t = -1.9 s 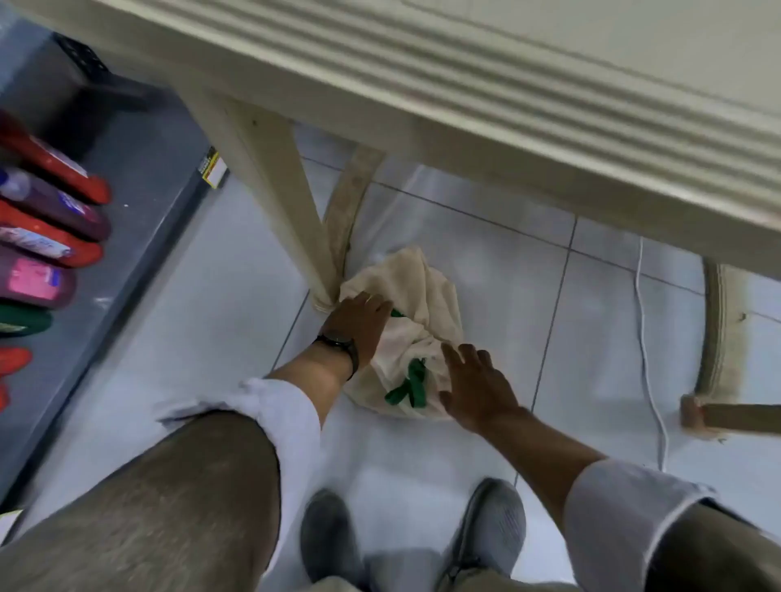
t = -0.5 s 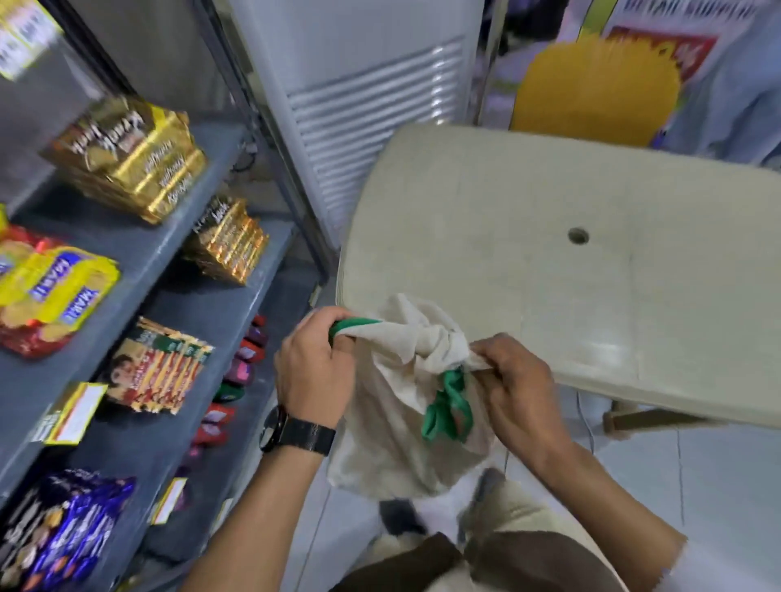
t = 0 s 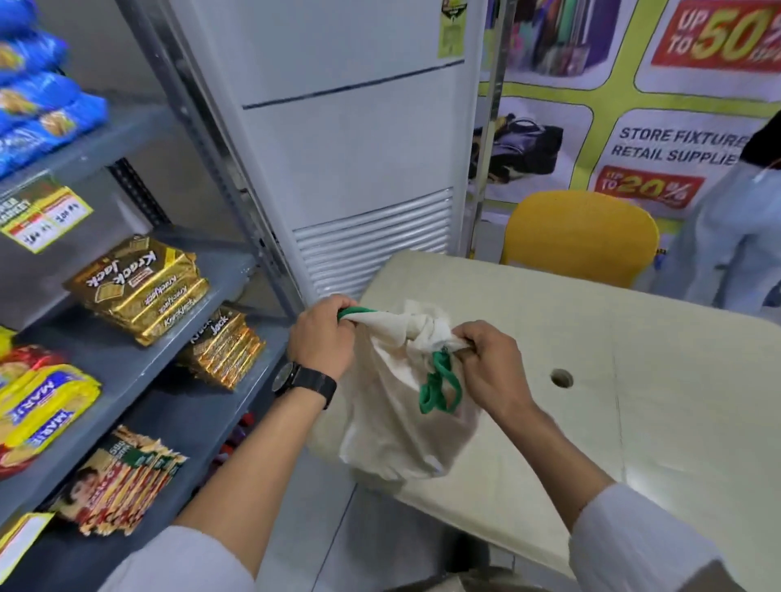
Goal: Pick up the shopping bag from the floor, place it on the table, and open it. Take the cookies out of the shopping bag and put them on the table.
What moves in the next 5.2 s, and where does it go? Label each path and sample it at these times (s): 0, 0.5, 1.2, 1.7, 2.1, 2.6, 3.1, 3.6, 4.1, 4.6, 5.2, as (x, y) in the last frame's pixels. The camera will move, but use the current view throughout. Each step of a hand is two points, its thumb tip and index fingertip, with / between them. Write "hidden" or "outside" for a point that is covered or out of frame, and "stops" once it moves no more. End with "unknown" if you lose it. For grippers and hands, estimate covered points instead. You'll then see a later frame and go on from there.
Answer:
cream cloth shopping bag with green handles: (403, 393) (414, 366) (412, 354) (412, 362) (422, 364) (421, 371) (411, 345) (405, 354) (397, 370) (395, 370) (389, 365)
left hand: (348, 316)/(360, 305) (372, 331)/(383, 326) (374, 305)/(369, 300) (390, 339)/(379, 339) (367, 365)/(362, 344) (379, 377)/(394, 374) (321, 315)/(325, 309) (335, 354)/(315, 380) (346, 346)/(354, 342) (363, 362)/(322, 331) (350, 337)/(316, 311)
right hand: (466, 348)/(450, 342) (460, 346)/(450, 341) (464, 311)/(454, 303) (450, 318)/(452, 320) (476, 316)/(473, 322) (457, 353)/(460, 347) (460, 282)/(454, 274) (484, 280)/(480, 278) (450, 354)/(446, 341) (416, 336)/(410, 308) (386, 302)/(379, 298)

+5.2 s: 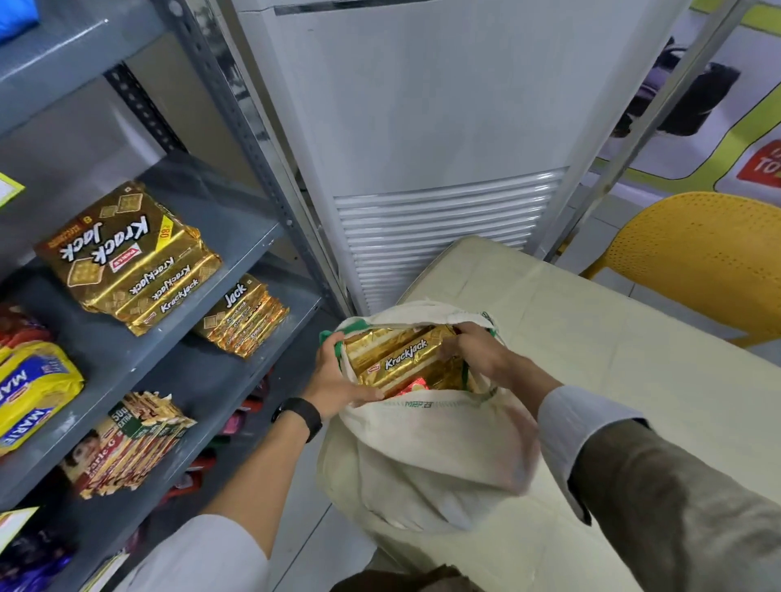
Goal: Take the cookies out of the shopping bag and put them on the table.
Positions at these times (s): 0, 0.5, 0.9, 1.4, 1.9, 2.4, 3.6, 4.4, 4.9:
cream cloth shopping bag with green handles: (427, 421) (454, 497) (463, 501) (477, 488) stops
gold KrackJack biscuit pack: (381, 343) (381, 343) (381, 343) (447, 392) (444, 396) (443, 399) outside outside outside
gold KrackJack biscuit pack: (409, 359) (409, 359) (409, 359) (409, 359) (409, 359) (409, 359) (409, 359) (409, 359) (459, 458)
left hand: (384, 397)/(347, 336) (387, 385)/(402, 393) (381, 433)/(379, 434) (399, 438)/(403, 421) (405, 468)/(413, 467) (413, 441)/(399, 431) outside (645, 523)/(626, 478) (438, 504)/(415, 477)
right hand: (442, 352)/(432, 336) (504, 347)/(494, 377) (516, 396)/(498, 402) (497, 392)/(498, 379) (473, 382)/(491, 383) (480, 380)/(483, 387) outside (714, 525)/(705, 495) (521, 459)/(515, 442)

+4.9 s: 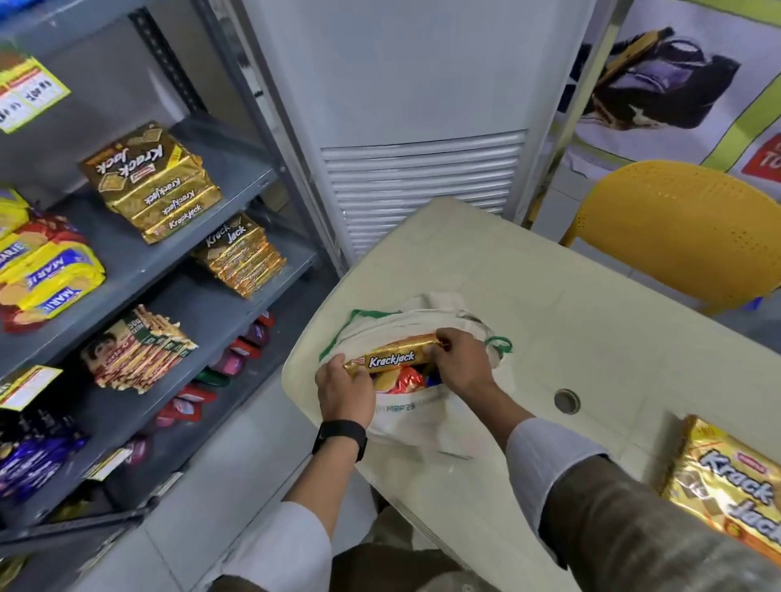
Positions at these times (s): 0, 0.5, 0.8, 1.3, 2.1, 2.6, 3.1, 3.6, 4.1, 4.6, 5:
cream cloth shopping bag with green handles: (415, 403) (415, 403) (415, 403) (415, 403) (415, 403) (428, 412) (399, 381) (400, 363) (404, 366) (398, 353) (395, 360)
gold KrackJack biscuit pack: (393, 356) (403, 359) (488, 395) (672, 546) outside stops
yellow Marie biscuit pack: hidden hidden hidden hidden hidden (389, 388) (389, 388) (389, 388) (385, 403) (374, 405) (407, 399)
left hand: (357, 368)/(346, 354) (367, 361)/(352, 347) (462, 420)/(460, 391) outside/(655, 590) (514, 464)/(517, 437) (367, 370)/(368, 364) (334, 366)/(334, 363) (368, 434)/(376, 417) (348, 393)/(364, 384) (337, 388)/(353, 402) (363, 356)/(385, 374)
right hand: (434, 347)/(435, 338) (440, 346)/(442, 345) (533, 407)/(542, 396) outside (647, 529)/(652, 501) (497, 350)/(494, 338) (437, 330)/(431, 318) (427, 432)/(425, 426) (391, 433)/(401, 416) (363, 407)/(383, 383) (403, 398)/(428, 376)

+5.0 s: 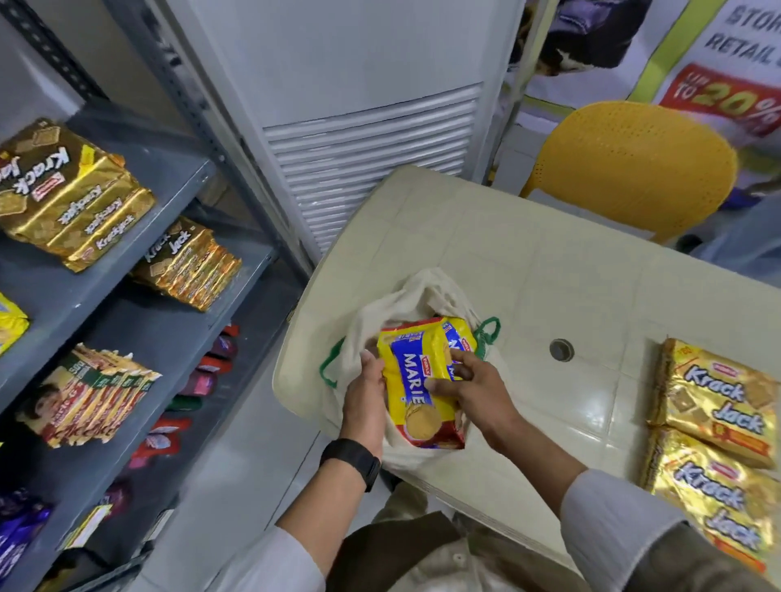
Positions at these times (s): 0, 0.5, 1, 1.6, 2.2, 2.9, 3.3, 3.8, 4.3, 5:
yellow Marie biscuit pack: (421, 383) (561, 332) (577, 341) (589, 335) stops
yellow Marie biscuit pack: (460, 336) (460, 336) (460, 336) (460, 336) (437, 342) (544, 345) (568, 406) (577, 396) stops
slim purple cookie pack: (419, 358) (419, 358) (419, 358) (419, 358) (419, 358) (419, 358) (419, 358) (419, 358) (419, 347) (397, 361)
left hand: (376, 352)/(404, 367) (538, 288)/(564, 308) (553, 315)/(569, 337) (461, 383)/(461, 372) (410, 327)/(424, 340) (523, 322)/(543, 349) (538, 377)/(554, 408) (449, 384)/(452, 378) (329, 378)/(317, 354) (336, 360)/(326, 333)
right hand: (424, 386)/(440, 356) (592, 324)/(597, 312) (627, 267)/(592, 306) (523, 355)/(511, 347) (471, 339)/(450, 317) (599, 313)/(569, 308) (619, 353)/(586, 370) (524, 366)/(513, 357) (435, 359)/(422, 351) (420, 348)/(407, 346)

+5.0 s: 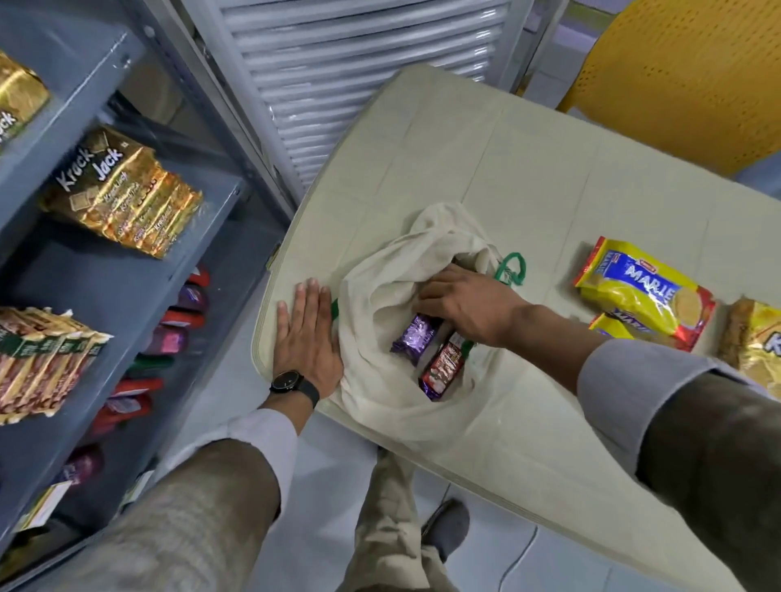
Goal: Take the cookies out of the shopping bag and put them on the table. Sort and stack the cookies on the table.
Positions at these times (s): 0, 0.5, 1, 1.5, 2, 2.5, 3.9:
cream cloth shopping bag with green handles: (403, 330) (403, 330) (403, 330) (403, 330) (403, 330) (403, 330) (436, 150)
slim purple cookie pack: (420, 333) (555, 396) (567, 437) (587, 441) stops
slim purple and red cookie pack: (445, 364) (445, 364) (445, 364) (447, 372) (448, 315) (559, 270) (561, 297)
left hand: (330, 325)/(316, 290) (330, 332)/(315, 291) (331, 335)/(318, 291) (330, 329)/(316, 290) (328, 333)/(316, 291) (334, 333)/(317, 289) (364, 181)/(351, 160)
right hand: (445, 313)/(424, 308) (569, 412)/(559, 371) (550, 452)/(558, 408) (471, 365)/(446, 348) (459, 315)/(453, 285) (550, 292)/(566, 289) (547, 137)/(551, 130)

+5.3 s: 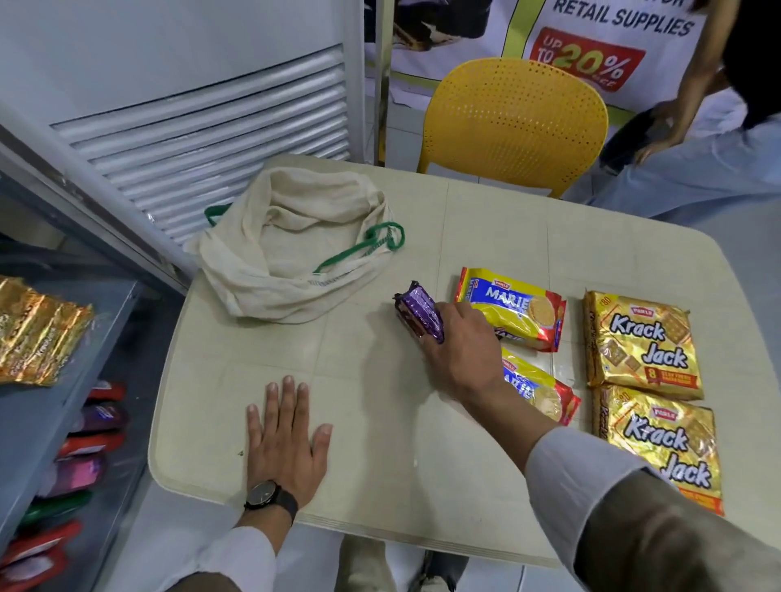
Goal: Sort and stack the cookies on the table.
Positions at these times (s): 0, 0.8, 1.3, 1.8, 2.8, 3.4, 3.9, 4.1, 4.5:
gold KrackJack biscuit pack: (661, 446) (661, 446) (661, 446) (661, 446) (661, 446) outside outside outside outside
yellow Marie biscuit pack: (537, 388) (537, 388) (537, 388) (530, 390) (534, 285) (518, 289) stops
slim purple cookie pack: (423, 311) (351, 328) (366, 323) stops
slim purple and red cookie pack: (411, 325) (348, 347) (359, 346) stops
left hand: (321, 427)/(296, 391) (321, 426)/(297, 389) (324, 423)/(298, 393) (496, 361)/(484, 357) (528, 235)/(501, 264) (638, 396)/(624, 419) (692, 418)/(669, 445) (719, 410)/(723, 425) (708, 290)/(685, 313)
right hand: (427, 337)/(439, 316) (379, 337)/(356, 312) (476, 407)/(488, 377) (554, 410)/(545, 406) (584, 302)/(579, 293) (758, 463)/(757, 461) (778, 461)/(758, 459) outside outside/(777, 329)

